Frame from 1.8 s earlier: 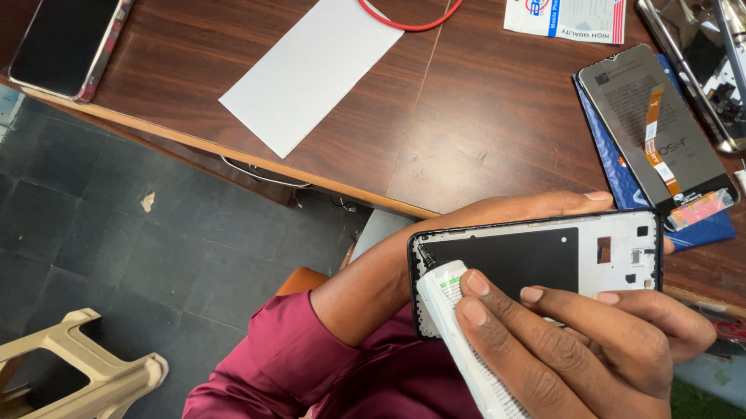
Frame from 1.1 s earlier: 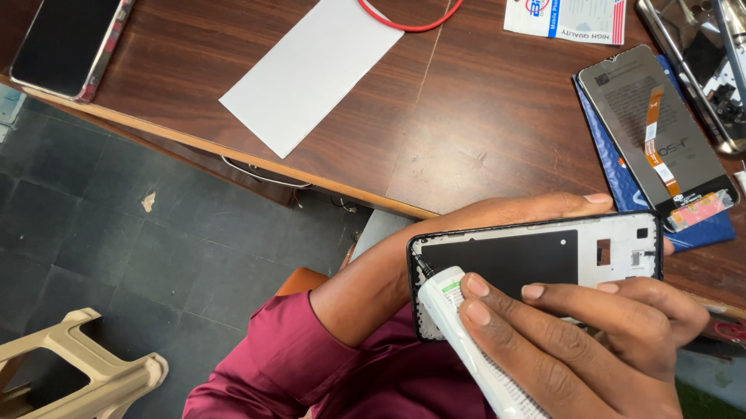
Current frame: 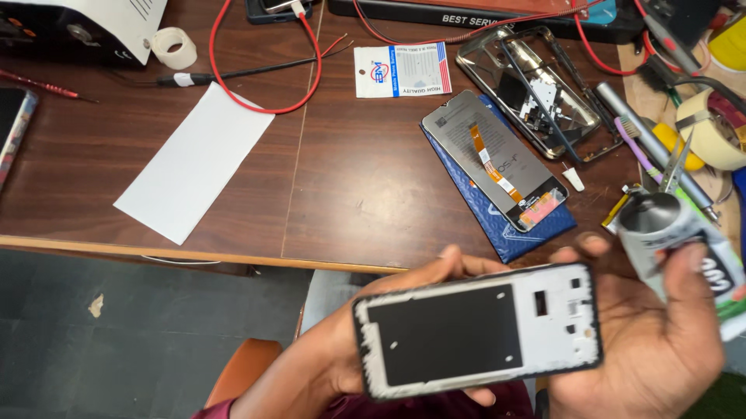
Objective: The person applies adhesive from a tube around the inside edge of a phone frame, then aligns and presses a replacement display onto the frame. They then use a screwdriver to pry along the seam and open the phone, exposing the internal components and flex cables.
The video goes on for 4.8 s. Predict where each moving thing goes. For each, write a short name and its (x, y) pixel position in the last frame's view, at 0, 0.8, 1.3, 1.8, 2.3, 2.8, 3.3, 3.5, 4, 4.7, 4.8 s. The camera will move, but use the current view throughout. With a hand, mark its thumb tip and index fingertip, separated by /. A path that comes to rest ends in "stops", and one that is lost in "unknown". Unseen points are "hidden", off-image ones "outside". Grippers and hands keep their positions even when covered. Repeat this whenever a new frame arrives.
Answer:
black and silver phone frame: (478, 331) (411, 298) (410, 314) (410, 321) (410, 323) (408, 323) stops
white adhesive tube: (685, 262) (593, 295) (479, 306) (479, 314) (475, 315) (472, 314) (471, 316) (467, 317) (464, 318) (457, 328) (456, 329)
left hand: (445, 239)/(505, 282) (296, 196)/(403, 220) (313, 187)/(417, 231) (311, 194)/(416, 236) (314, 196)/(417, 238) (317, 196)/(416, 236) stops
right hand: (699, 262)/(649, 246) (512, 310)/(537, 271) (445, 288)/(448, 243) (446, 290)/(450, 242) (439, 280)/(442, 240) (433, 281)/(438, 241) (434, 285)/(437, 246) (429, 286)/(431, 247) (428, 287)/(430, 247) (427, 300)/(428, 261) (425, 303)/(426, 262)

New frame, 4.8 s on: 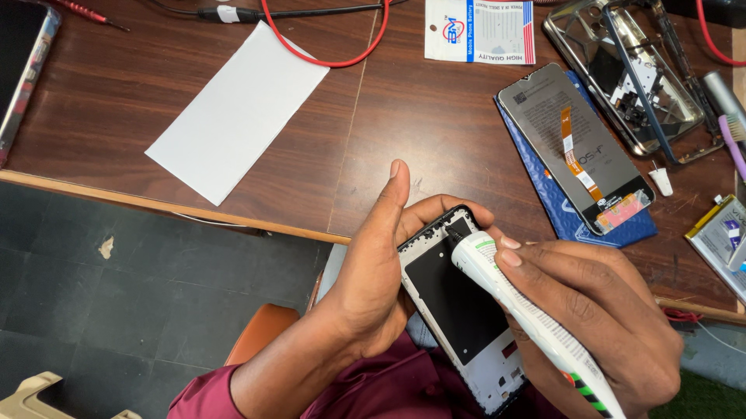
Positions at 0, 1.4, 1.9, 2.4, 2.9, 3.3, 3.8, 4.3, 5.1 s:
white adhesive tube: (537, 324) (533, 328) (529, 329) (526, 331) (522, 331) (517, 336) (511, 338) (504, 342) (552, 342)
right hand: (498, 291)/(512, 249) (490, 296)/(500, 254) (486, 294)/(497, 256) (486, 300)/(492, 258) (483, 299)/(491, 260) (475, 306)/(482, 262) (468, 309)/(477, 267) (468, 318)/(475, 273) (490, 325)/(499, 278)

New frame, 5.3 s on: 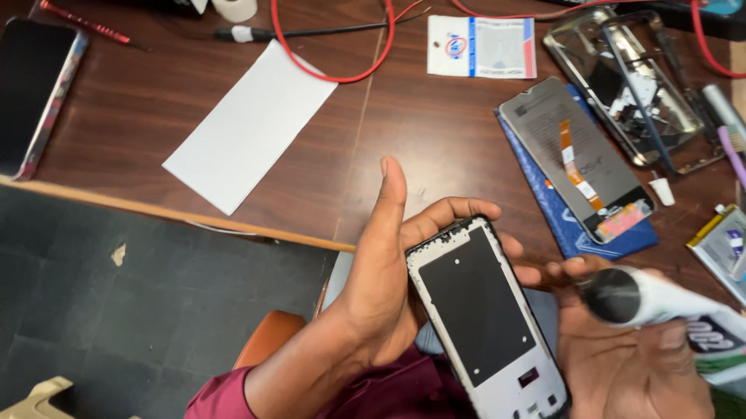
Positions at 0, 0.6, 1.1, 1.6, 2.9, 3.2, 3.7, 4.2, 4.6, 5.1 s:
black and silver phone frame: (486, 324) (485, 326) (438, 314) (440, 309) (443, 309) (442, 308) (436, 308) stops
white adhesive tube: (682, 312) (722, 358) (567, 331) (566, 325) (557, 320) (558, 319) (560, 316) (555, 320) (560, 318) (551, 323)
left hand: (377, 164)/(496, 217) (458, 218)/(555, 252) (455, 217)/(525, 233) (458, 213)/(527, 228) (461, 215)/(528, 226) (459, 212)/(531, 225) (457, 215)/(526, 235) (455, 214)/(520, 237) stops
right hand: (672, 313)/(629, 277) (684, 339)/(655, 288) (540, 313)/(565, 283) (544, 307)/(560, 281) (540, 294)/(552, 273) (539, 295)/(553, 271) (532, 294)/(550, 267) (526, 295)/(542, 268) (523, 294)/(544, 268) (517, 298)/(536, 279)

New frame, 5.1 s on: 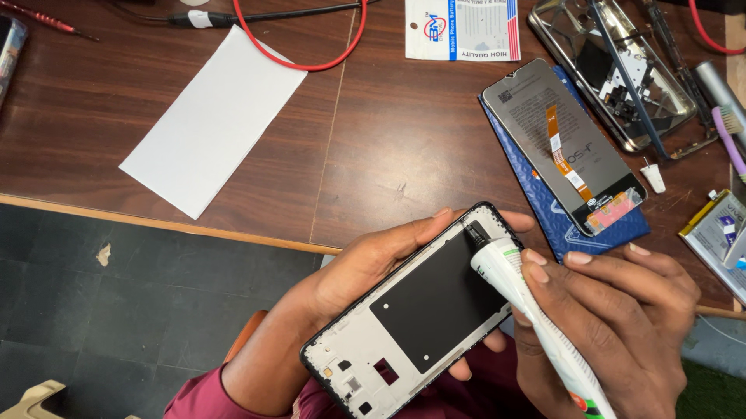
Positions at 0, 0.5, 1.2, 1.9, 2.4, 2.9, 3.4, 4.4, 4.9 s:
white adhesive tube: (540, 324) (536, 329) (523, 338) (514, 346) (504, 354) (494, 361) (485, 368) (497, 360) (486, 369)
left hand: (438, 205)/(507, 233) (440, 204)/(510, 232) (443, 204)/(511, 230) (443, 206)/(509, 229) (444, 205)/(513, 229) (446, 204)/(511, 229) (445, 202)/(511, 228) (449, 206)/(515, 228) (453, 206)/(522, 220)
right hand: (504, 297)/(523, 278) (501, 312)/(520, 289) (490, 323)/(511, 292) (484, 334)/(498, 308) (479, 337)/(488, 316) (462, 349)/(479, 321) (460, 354)/(469, 333) (462, 351)/(482, 325) (462, 358)/(472, 333)

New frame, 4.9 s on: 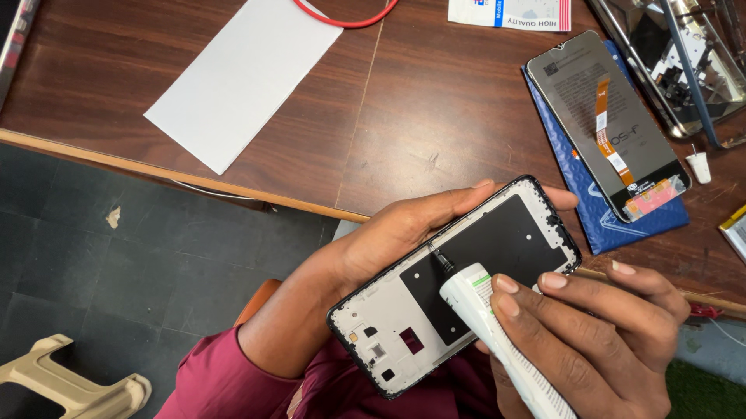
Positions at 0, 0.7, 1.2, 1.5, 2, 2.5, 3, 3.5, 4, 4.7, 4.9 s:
black and silver phone frame: (455, 287) (459, 284) (462, 281) (461, 282) (462, 281) (462, 281) (464, 280) stops
white adhesive tube: (508, 349) (504, 350) (497, 353) (492, 356) (489, 359) (484, 362) (479, 365) (471, 369) (473, 367) (461, 377) (458, 379)
right hand: (483, 337)/(496, 312) (479, 336)/(489, 312) (477, 338)/(485, 315) (473, 342)/(481, 321) (473, 342)/(477, 321) (476, 336)/(472, 327) (468, 343)/(465, 330) (457, 354)/(463, 335) (456, 349)/(463, 333) (448, 362)/(454, 340) (446, 364)/(451, 344)

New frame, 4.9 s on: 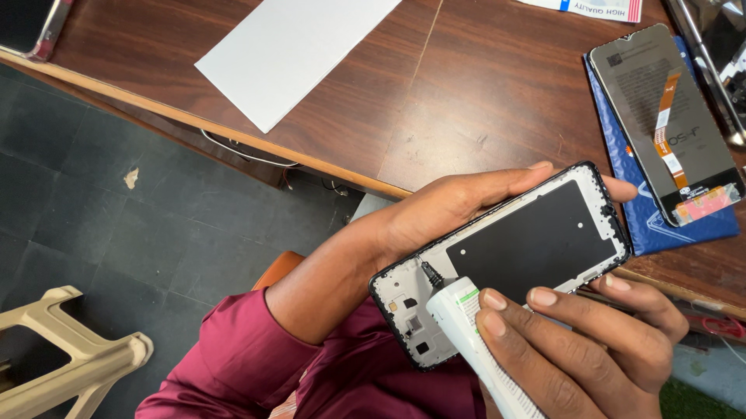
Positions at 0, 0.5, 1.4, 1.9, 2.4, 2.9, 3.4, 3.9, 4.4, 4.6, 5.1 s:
black and silver phone frame: (501, 265) (502, 264) (502, 264) (502, 263) (503, 262) (504, 262) (503, 262) (504, 261) (504, 262) (504, 262) (507, 194)
white adhesive tube: (488, 363) (482, 366) (475, 371) (470, 372) (466, 377) (459, 379) (452, 383) (449, 386) (449, 389) (458, 388) (629, 386)
left hand: (542, 169)/(603, 198) (539, 170)/(602, 199) (541, 169)/(610, 199) (543, 166)/(606, 201) (541, 167)/(606, 201) (542, 164)/(603, 203) (541, 168)/(601, 204) (538, 166)/(600, 200) (542, 167)/(609, 200) (538, 170)/(597, 200) (450, 96)/(547, 118)
right hand: (476, 348)/(484, 328) (469, 349)/(475, 330) (465, 354)/(468, 337) (462, 354)/(465, 337) (454, 356)/(455, 344) (457, 369)/(450, 350) (454, 373)/(442, 351) (457, 377)/(441, 354) (455, 375)/(446, 357) (453, 360)/(448, 340) (589, 344)/(587, 301)

